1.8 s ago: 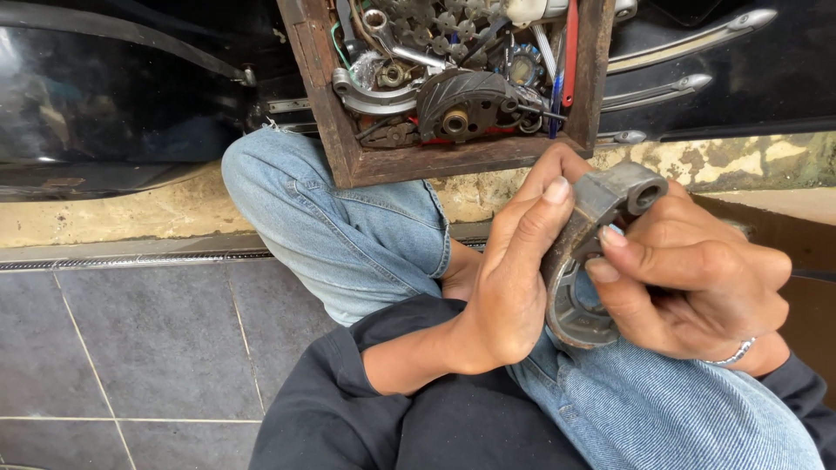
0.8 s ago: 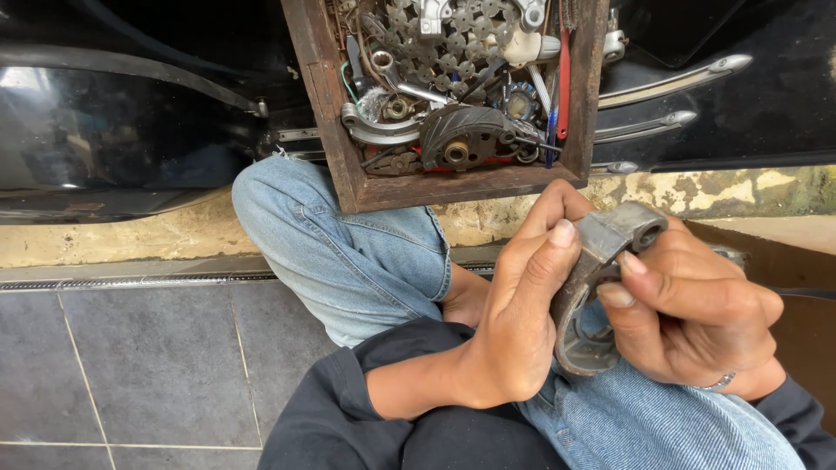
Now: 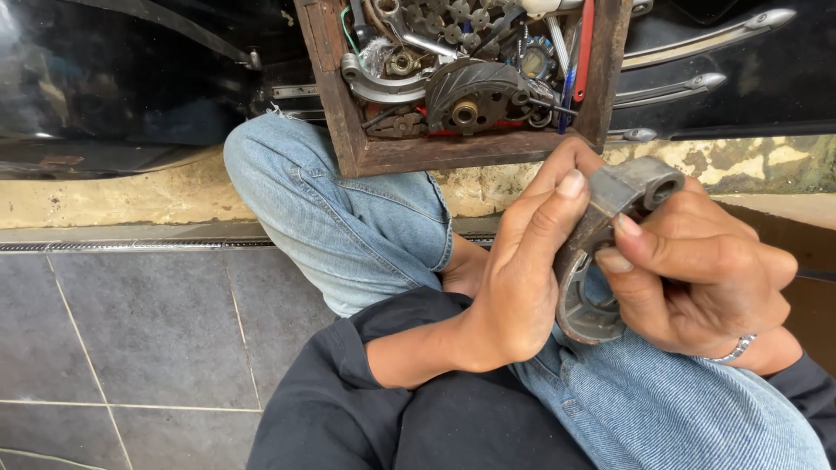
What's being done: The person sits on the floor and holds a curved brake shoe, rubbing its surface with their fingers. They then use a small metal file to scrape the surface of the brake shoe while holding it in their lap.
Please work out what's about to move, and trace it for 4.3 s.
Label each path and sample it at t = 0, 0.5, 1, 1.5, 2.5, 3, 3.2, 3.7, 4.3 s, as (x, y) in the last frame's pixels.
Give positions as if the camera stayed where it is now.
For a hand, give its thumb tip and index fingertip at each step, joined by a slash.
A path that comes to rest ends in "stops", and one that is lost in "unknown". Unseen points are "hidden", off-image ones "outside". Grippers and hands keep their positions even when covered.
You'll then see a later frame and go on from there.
left hand: (571, 176)/(609, 198) (570, 177)/(608, 203) (567, 178)/(608, 198) (566, 180)/(604, 194) (569, 172)/(609, 196) (578, 170)/(615, 202) (571, 169)/(613, 204) (577, 167)/(618, 204) (577, 162)/(633, 196)
right hand: (609, 241)/(634, 241) (610, 236)/(634, 239) (608, 240)/(632, 241) (606, 235)/(632, 236) (606, 218)/(636, 225) (603, 224)/(629, 228) (574, 254)/(590, 256) (580, 264)/(596, 263) (721, 310)/(758, 292)

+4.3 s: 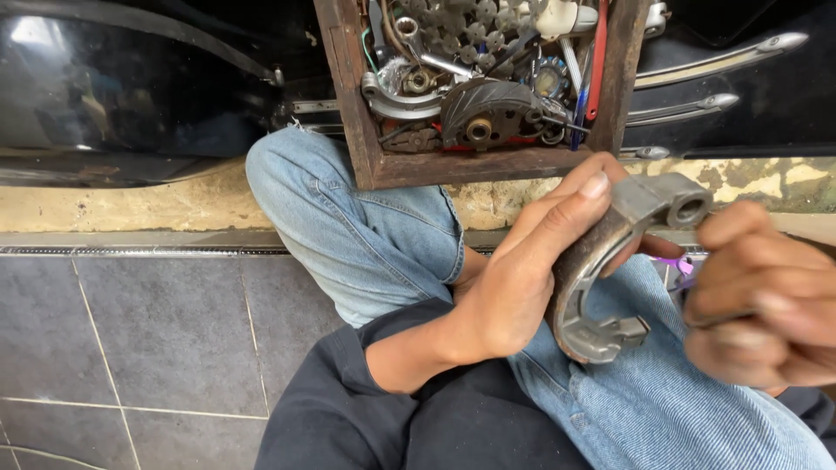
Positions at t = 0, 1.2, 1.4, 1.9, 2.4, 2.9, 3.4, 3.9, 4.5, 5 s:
curved metal brake shoe: (590, 258) (572, 223) (464, 204) (474, 188) (493, 155) (503, 143) (493, 157) (495, 152) (507, 142) (492, 175)
small flat dark gray abrasive file: (725, 315) (786, 214) (618, 201) (581, 249) (589, 213) (612, 179) (592, 202) (596, 193) (604, 189) (582, 244)
left hand: (592, 177)/(646, 212) (557, 151)/(636, 162) (432, 132)/(502, 91) (448, 122)/(497, 146) (447, 102)/(477, 126) outside outside outside outside (436, 212)/(468, 125)
right hand: (732, 328)/(770, 311) (795, 194)/(799, 178) (636, 203)/(632, 155) (572, 229)/(542, 230) (573, 203)/(557, 194) (593, 167)/(576, 171) (575, 178)/(557, 190) (579, 171)/(560, 178) (588, 168)/(571, 163) (575, 256)/(555, 235)

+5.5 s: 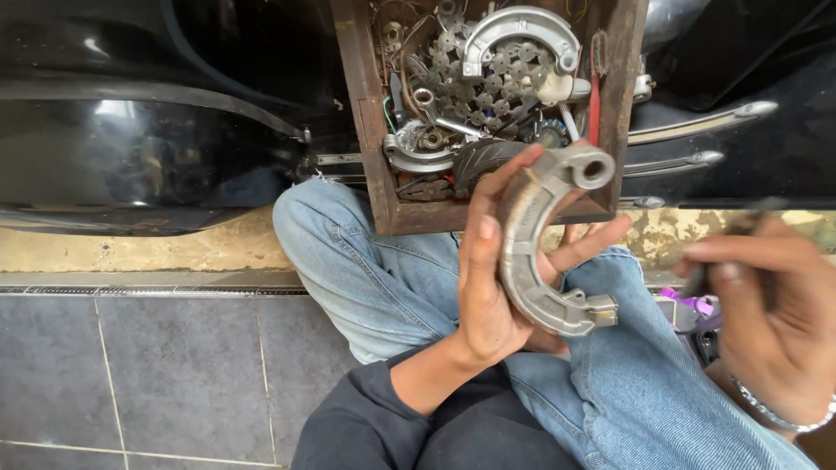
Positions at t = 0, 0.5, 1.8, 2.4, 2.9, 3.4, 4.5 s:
curved metal brake shoe: (521, 244) (583, 229) (593, 247) (594, 253) (596, 252) (593, 258) (589, 270)
small flat dark gray abrasive file: (712, 261) (611, 247) (600, 283) (601, 287) (603, 286) (600, 287) (591, 291)
left hand: (502, 218)/(535, 150) (566, 236)/(590, 148) (559, 267)/(584, 212) (562, 272)/(583, 218) (567, 274)/(585, 219) (563, 274)/(586, 222) (561, 269)/(592, 222)
right hand: (711, 269)/(695, 245) (621, 252)/(609, 229) (593, 287)/(612, 293) (597, 281)/(617, 291) (596, 275)/(620, 291) (601, 274)/(615, 296) (588, 280)/(599, 294)

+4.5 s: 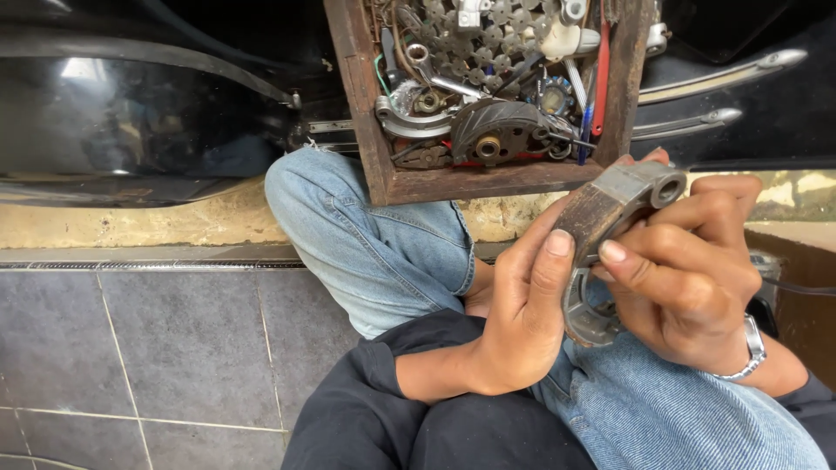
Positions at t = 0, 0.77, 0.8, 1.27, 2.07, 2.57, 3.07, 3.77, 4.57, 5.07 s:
curved metal brake shoe: (593, 242) (579, 254) (578, 259) (592, 280) (600, 221) (571, 227) (573, 221) (586, 227) (591, 230) (585, 228)
small flat dark gray abrasive file: (594, 264) hidden hidden hidden (619, 225) (583, 250) (573, 265) (588, 280) (589, 264) (579, 262)
left hand: (562, 242)/(598, 189) (553, 227)/(565, 164) (553, 229)/(563, 167) (560, 214)/(580, 167) (573, 206)/(610, 155) (534, 224)/(578, 182) (539, 230)/(583, 179) (577, 247)/(617, 176) (557, 232)/(597, 185) (555, 226)/(597, 186)

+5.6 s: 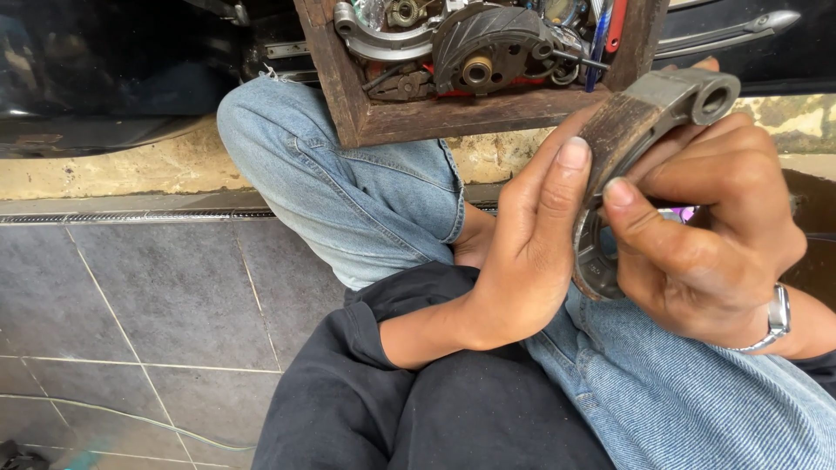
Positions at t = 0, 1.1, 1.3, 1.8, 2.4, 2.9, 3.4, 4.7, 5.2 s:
small flat dark gray abrasive file: (598, 202) (603, 186) (610, 189) (596, 198) (587, 206) (602, 201) (596, 200) (584, 209) (591, 193)
left hand: (576, 156)/(628, 102) (565, 144)/(622, 92) (580, 146)/(631, 90) (577, 145)/(628, 89) (571, 147)/(620, 93) (572, 155)/(625, 101) (568, 150)/(620, 98) (565, 147)/(614, 100) (562, 145)/(612, 93)
right hand: (606, 176)/(603, 212) (594, 173)/(612, 189) (601, 169)/(620, 189) (589, 183)/(603, 204) (590, 188)/(594, 214) (598, 183)/(608, 210) (599, 177)/(599, 206) (587, 184)/(587, 208) (586, 179)/(589, 199)

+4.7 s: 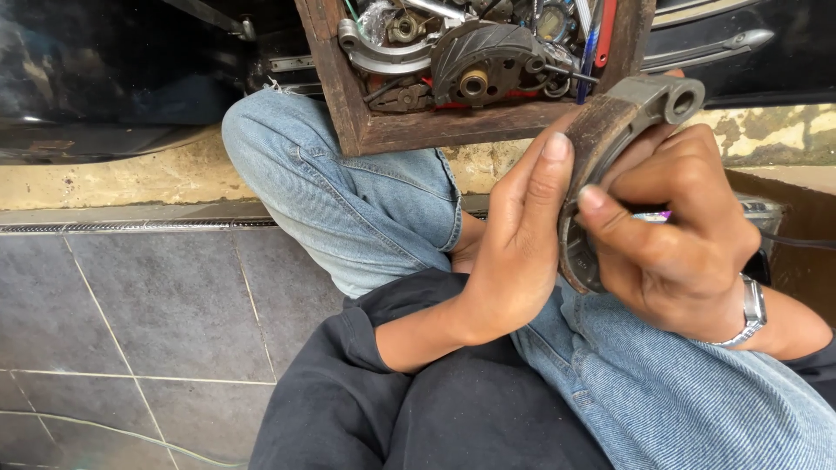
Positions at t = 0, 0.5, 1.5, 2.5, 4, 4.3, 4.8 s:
curved metal brake shoe: (593, 159) (591, 154) (600, 154) (601, 158) (594, 171) (609, 164) (633, 104)
small flat dark gray abrasive file: (577, 211) (583, 196) (593, 191) (612, 166) outside outside (642, 174)
left hand: (558, 152)/(604, 107) (555, 150)/(602, 101) (563, 148)/(614, 103) (565, 147)/(620, 101) (570, 110)/(651, 80) (585, 100)/(674, 79) (588, 108)/(644, 54)
right hand: (580, 188)/(580, 210) (579, 183)/(581, 202) (586, 176)/(598, 187) (601, 157)/(616, 168) outside outside/(828, 155) (638, 187)/(676, 142)

